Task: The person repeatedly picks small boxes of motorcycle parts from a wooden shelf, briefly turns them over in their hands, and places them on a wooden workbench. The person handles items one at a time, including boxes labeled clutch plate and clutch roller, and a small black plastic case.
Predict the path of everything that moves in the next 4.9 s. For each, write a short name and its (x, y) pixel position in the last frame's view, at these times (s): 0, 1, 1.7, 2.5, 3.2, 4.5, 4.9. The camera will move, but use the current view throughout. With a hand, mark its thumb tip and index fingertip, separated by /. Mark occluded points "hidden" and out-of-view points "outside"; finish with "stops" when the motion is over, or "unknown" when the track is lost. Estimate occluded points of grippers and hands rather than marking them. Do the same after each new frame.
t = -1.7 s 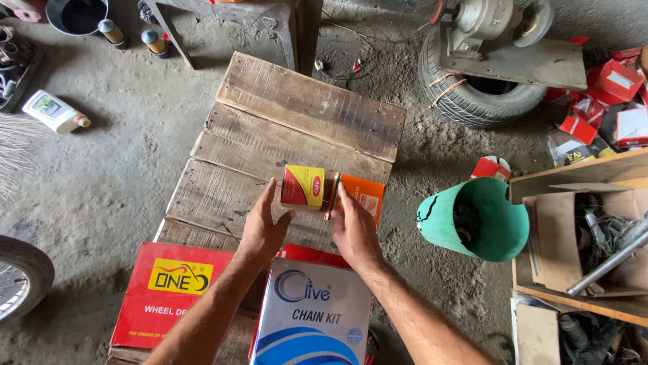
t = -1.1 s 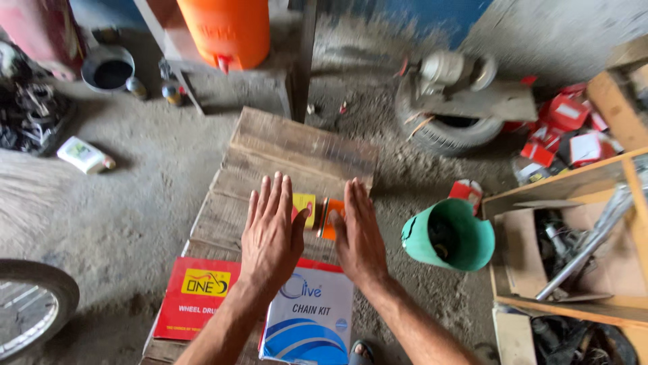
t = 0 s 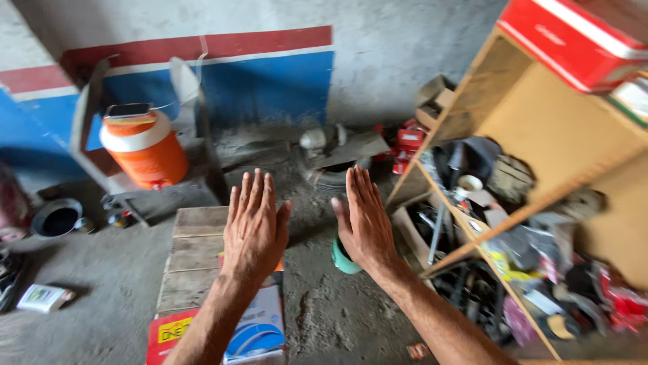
left hand: (287, 203)/(266, 174) (582, 235)/(565, 189) outside outside outside outside outside
right hand: (335, 203)/(353, 169) outside outside outside outside outside outside

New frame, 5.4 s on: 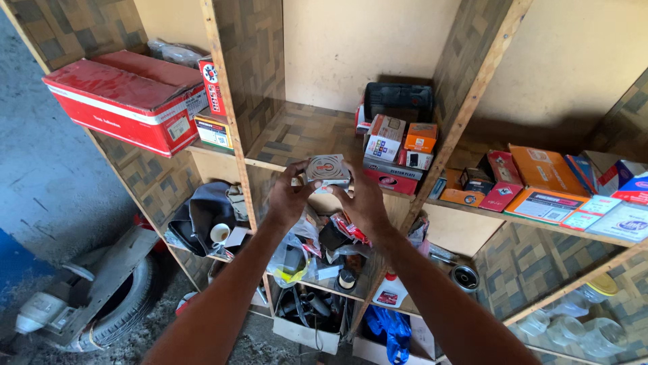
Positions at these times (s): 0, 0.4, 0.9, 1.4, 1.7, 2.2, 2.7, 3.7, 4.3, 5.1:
small white RPM box with circular pattern: (327, 170) (326, 179) (313, 195) (272, 217) (242, 235) (206, 259) (196, 273) (186, 331) outside outside
left hand: (319, 184)/(308, 162) (318, 193)/(310, 169) (302, 211)/(296, 188) (264, 237)/(251, 205) (236, 253)/(229, 222) (203, 276)/(196, 242) (195, 292)/(175, 252) (193, 351)/(172, 319) outside outside
right hand: (329, 189)/(344, 162) (327, 202)/(348, 159) (313, 219)/(329, 176) (277, 243)/(293, 193) (251, 259)/(266, 207) (224, 277)/(237, 225) (217, 292)/(225, 236) (216, 339)/(208, 288) outside/(162, 338) outside

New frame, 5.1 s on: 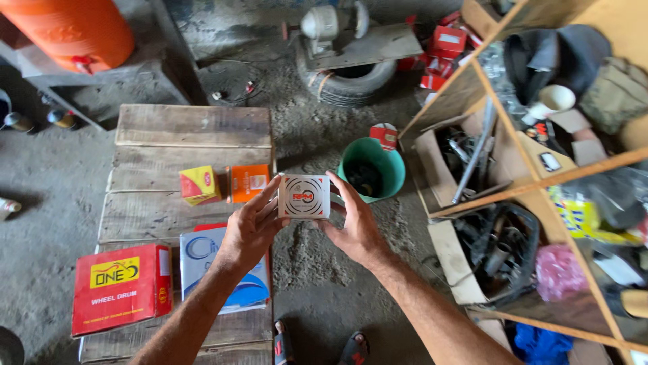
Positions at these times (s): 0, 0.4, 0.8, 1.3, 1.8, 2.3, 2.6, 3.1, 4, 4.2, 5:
small white RPM box with circular pattern: (305, 197) (256, 194) (217, 183) (185, 172) (185, 171) (167, 177) (167, 177) (167, 177) (167, 177) (167, 177) hidden
left hand: (286, 223)/(278, 178) (249, 219)/(239, 179) (213, 206)/(202, 170) (186, 196)/(171, 164) (188, 197)/(171, 165) (177, 183)/(155, 165) (166, 189)/(135, 160) (215, 152)/(176, 93) outside outside outside
right hand: (314, 224)/(329, 173) (274, 216)/(280, 171) (242, 205)/(245, 162) (217, 191)/(214, 152) (221, 188)/(210, 154) (212, 180)/(216, 151) (224, 171)/(239, 135) (338, 121)/(378, 67) outside outside unknown

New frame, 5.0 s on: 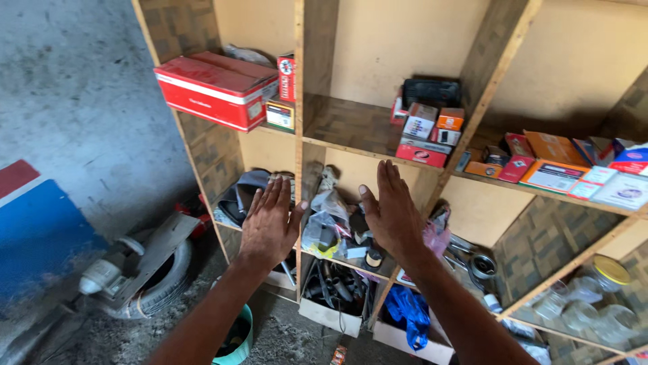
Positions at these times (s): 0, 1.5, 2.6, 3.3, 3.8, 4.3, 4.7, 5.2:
white and orange Baobao LED light box: (420, 121) (420, 121) (411, 121) (404, 120) (389, 119) (385, 119) (381, 126) (370, 128)
left hand: (303, 206)/(285, 180) (401, 152)/(380, 113) (402, 143)/(408, 127) (391, 140)/(397, 119) (387, 131)/(375, 127) (384, 132)/(374, 126) (376, 133)/(369, 126) (353, 129)/(357, 123)
right hand: (363, 190)/(385, 164) (424, 143)/(441, 110) (422, 144)/(420, 124) (413, 137)/(409, 123) (402, 150)/(396, 127) (396, 159)/(387, 132) (393, 156)/(391, 128) (370, 151)/(388, 111)

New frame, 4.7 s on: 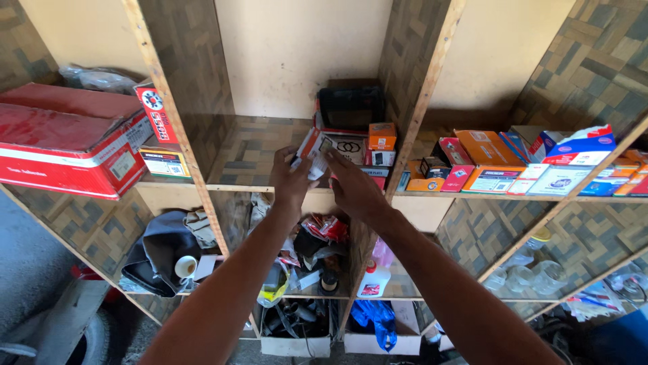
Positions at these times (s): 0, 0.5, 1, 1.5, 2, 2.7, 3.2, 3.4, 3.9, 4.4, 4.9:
white and orange Baobao LED light box: (314, 153) (301, 164) (288, 177) (280, 177) (279, 183) (279, 187) (277, 185) (277, 183) (275, 182) (268, 190) (275, 194)
left hand: (310, 158)/(299, 149) (279, 164)/(283, 152) (273, 186)/(269, 155) (272, 207)/(262, 157) (269, 209)/(264, 164) (269, 201)/(266, 178) (268, 202)/(263, 189) (267, 205)/(260, 193) (264, 196)/(252, 171) (254, 200)/(257, 175) (251, 195)/(259, 179)
right hand: (336, 183)/(326, 150) (308, 186)/(319, 133) (294, 205)/(299, 153) (286, 206)/(290, 153) (283, 209)/(282, 158) (283, 197)/(284, 177) (281, 198)/(284, 180) (285, 186)/(296, 157) (289, 180)/(287, 168) (285, 193)/(279, 172) (293, 181)/(283, 181)

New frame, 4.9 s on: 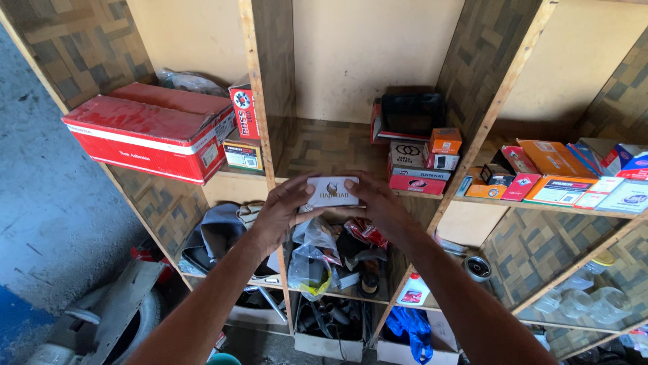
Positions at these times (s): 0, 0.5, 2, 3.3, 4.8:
white and orange Baobao LED light box: (332, 192) (331, 194) (304, 198) (291, 216) outside
left hand: (310, 191)/(317, 177) (313, 195)/(320, 179) (290, 214)/(282, 178) (265, 208)/(271, 196) outside
right hand: (350, 180)/(338, 180) (347, 184)/(336, 182) (313, 209)/(313, 184) (303, 191)/(300, 197) (201, 352)/(183, 335)

